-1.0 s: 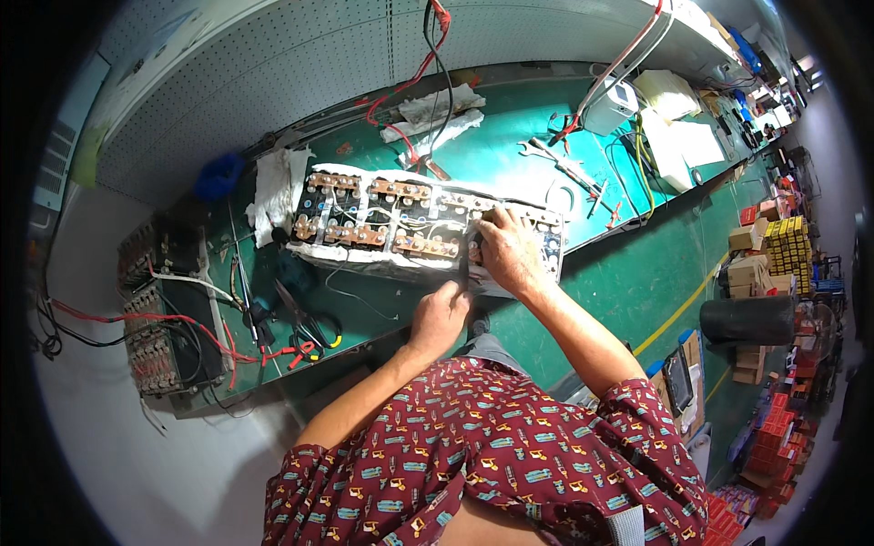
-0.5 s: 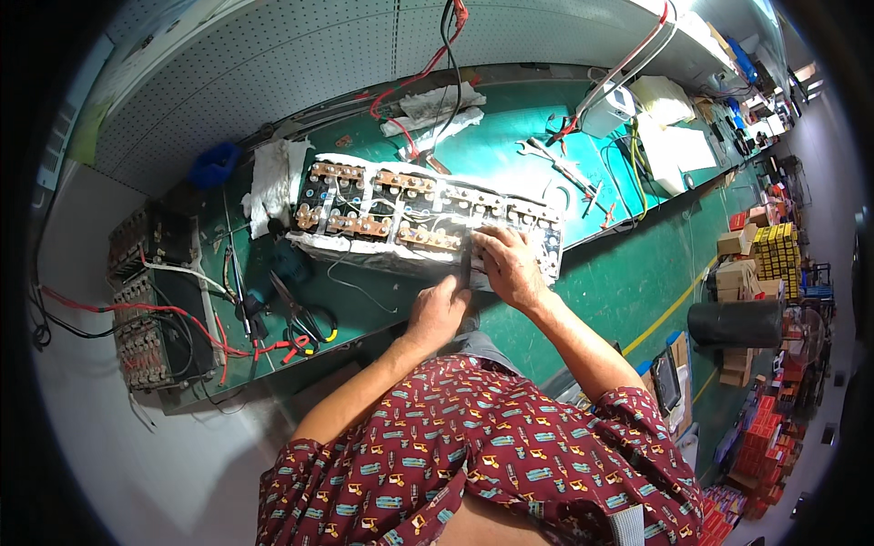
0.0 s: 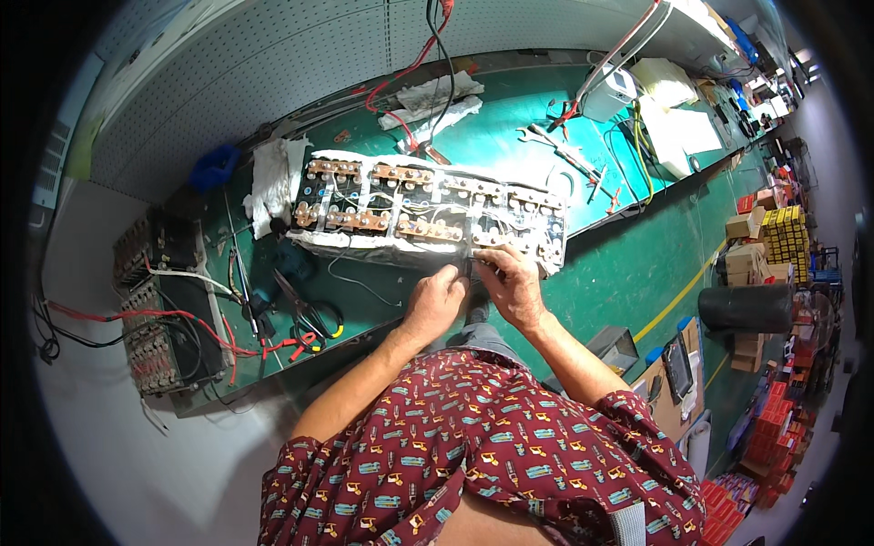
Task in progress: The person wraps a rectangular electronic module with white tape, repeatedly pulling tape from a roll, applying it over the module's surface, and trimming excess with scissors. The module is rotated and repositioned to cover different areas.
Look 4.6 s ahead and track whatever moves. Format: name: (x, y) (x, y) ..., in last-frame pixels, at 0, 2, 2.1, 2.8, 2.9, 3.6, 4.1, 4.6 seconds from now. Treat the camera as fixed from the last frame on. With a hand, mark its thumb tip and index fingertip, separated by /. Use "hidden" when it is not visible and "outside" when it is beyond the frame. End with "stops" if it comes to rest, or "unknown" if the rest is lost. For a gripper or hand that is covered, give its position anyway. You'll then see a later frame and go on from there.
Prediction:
roll of white tape: (563, 182) (566, 188) (565, 188) (631, 266) (617, 274) (596, 281) hidden hidden
left hand: (462, 280)/(455, 283) (463, 277)/(461, 264) (479, 270)/(477, 257) (569, 241)/(562, 241) (552, 250)/(546, 249) (382, 244)/(374, 253) (410, 241)/(398, 245) (404, 239)/(386, 242)
right hand: (481, 268)/(478, 257) (543, 201)/(550, 198) (544, 200)/(550, 198) (620, 298)/(609, 284) (610, 305)/(598, 289) (569, 281)/(556, 261) stops

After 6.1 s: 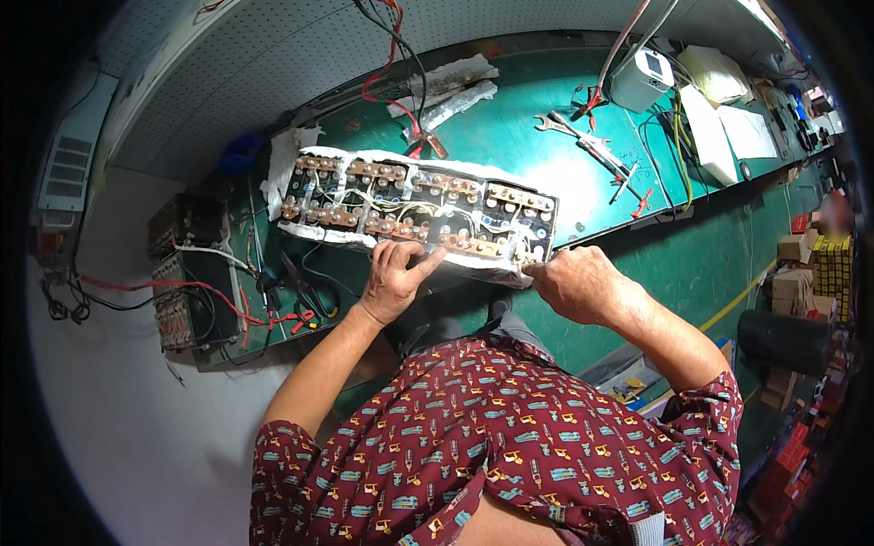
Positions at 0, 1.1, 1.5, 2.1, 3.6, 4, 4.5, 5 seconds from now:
roll of white tape: hidden hidden hidden hidden (555, 284) (557, 284) (560, 287) (628, 321)
scissors with black and yellow handles: (307, 293) (307, 293) (307, 293) (313, 291) (483, 309) (472, 331) (493, 312) (588, 272)
left hand: (418, 268)/(445, 251) (447, 274)/(464, 256) (481, 287)/(499, 258) (332, 301)/(319, 300) (488, 342)/(500, 320) (468, 367)/(479, 343) (496, 337)/(504, 328) (583, 290)/(569, 288)
right hand: (541, 281)/(538, 272) (538, 282)/(534, 272) (538, 280)/(543, 276) (550, 282)/(541, 270) (551, 273)/(539, 264) (552, 275)/(538, 264) (556, 281)/(547, 273) (635, 308)/(628, 300)

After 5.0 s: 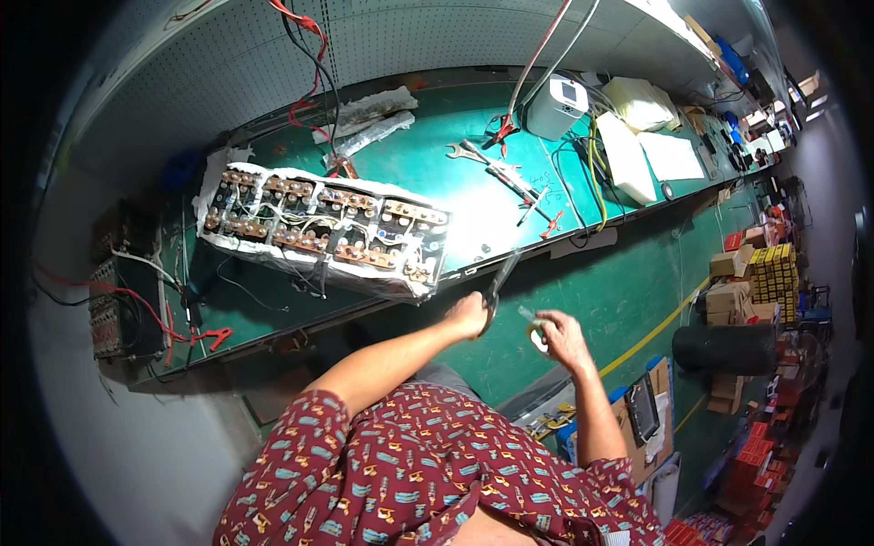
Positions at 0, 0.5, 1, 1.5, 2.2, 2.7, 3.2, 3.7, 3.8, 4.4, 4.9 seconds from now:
roll of white tape: (539, 336) (537, 304) (479, 186) stops
scissors with black and yellow handles: (494, 289) (473, 212) stops
left hand: (492, 310)/(479, 309) (507, 273)/(500, 263) (366, 326)/(364, 296) (373, 305)/(373, 264) (379, 306)/(389, 264) (301, 304)/(322, 291) (300, 281)/(310, 256) (314, 285)/(327, 252) (315, 288)/(328, 253) (314, 292)/(325, 250) (231, 261)/(234, 246)
right hand: (545, 322)/(538, 316) (534, 315)/(543, 294) (437, 239)/(441, 224) (395, 268)/(410, 258) (410, 270)/(426, 260) (358, 297)/(344, 278) (337, 291)/(331, 267) (335, 291)/(329, 265) (339, 293)/(334, 265) (371, 302)/(361, 270) (271, 286)/(259, 257)

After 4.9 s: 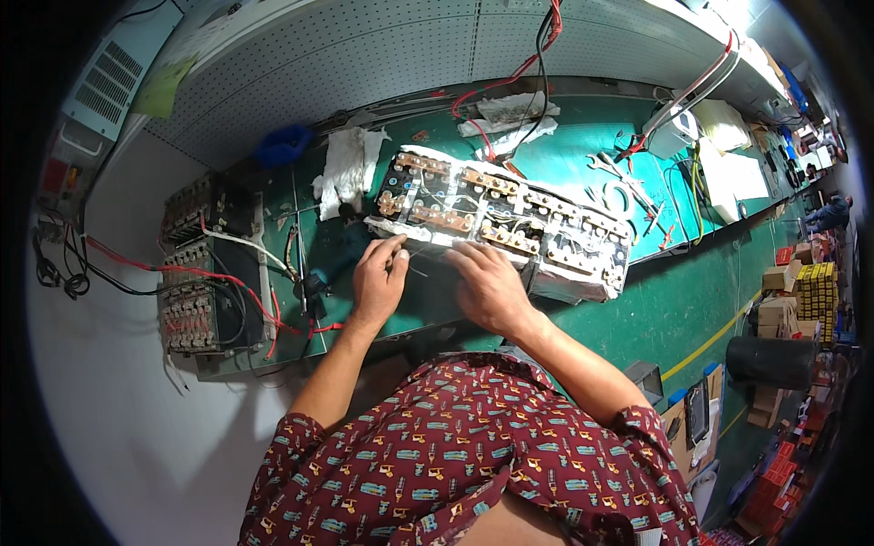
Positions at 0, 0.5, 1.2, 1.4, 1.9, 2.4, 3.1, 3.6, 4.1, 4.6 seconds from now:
left hand: (403, 253)/(404, 237) (414, 251)/(406, 218) (388, 255)/(380, 247) (392, 247)/(388, 231) (412, 242)/(401, 201) (418, 252)/(404, 228) (359, 198)/(361, 185) (341, 221)/(350, 210) (476, 325)/(474, 327) (524, 272)/(529, 278)
right hand: (465, 283)/(454, 253) (451, 281)/(443, 244) (388, 243)/(393, 233) (387, 225)/(395, 207) (403, 217)/(410, 193) (415, 226)/(417, 197) (543, 234)/(542, 215) (560, 402)/(562, 399) (549, 419)/(548, 416) (599, 443)/(597, 441)

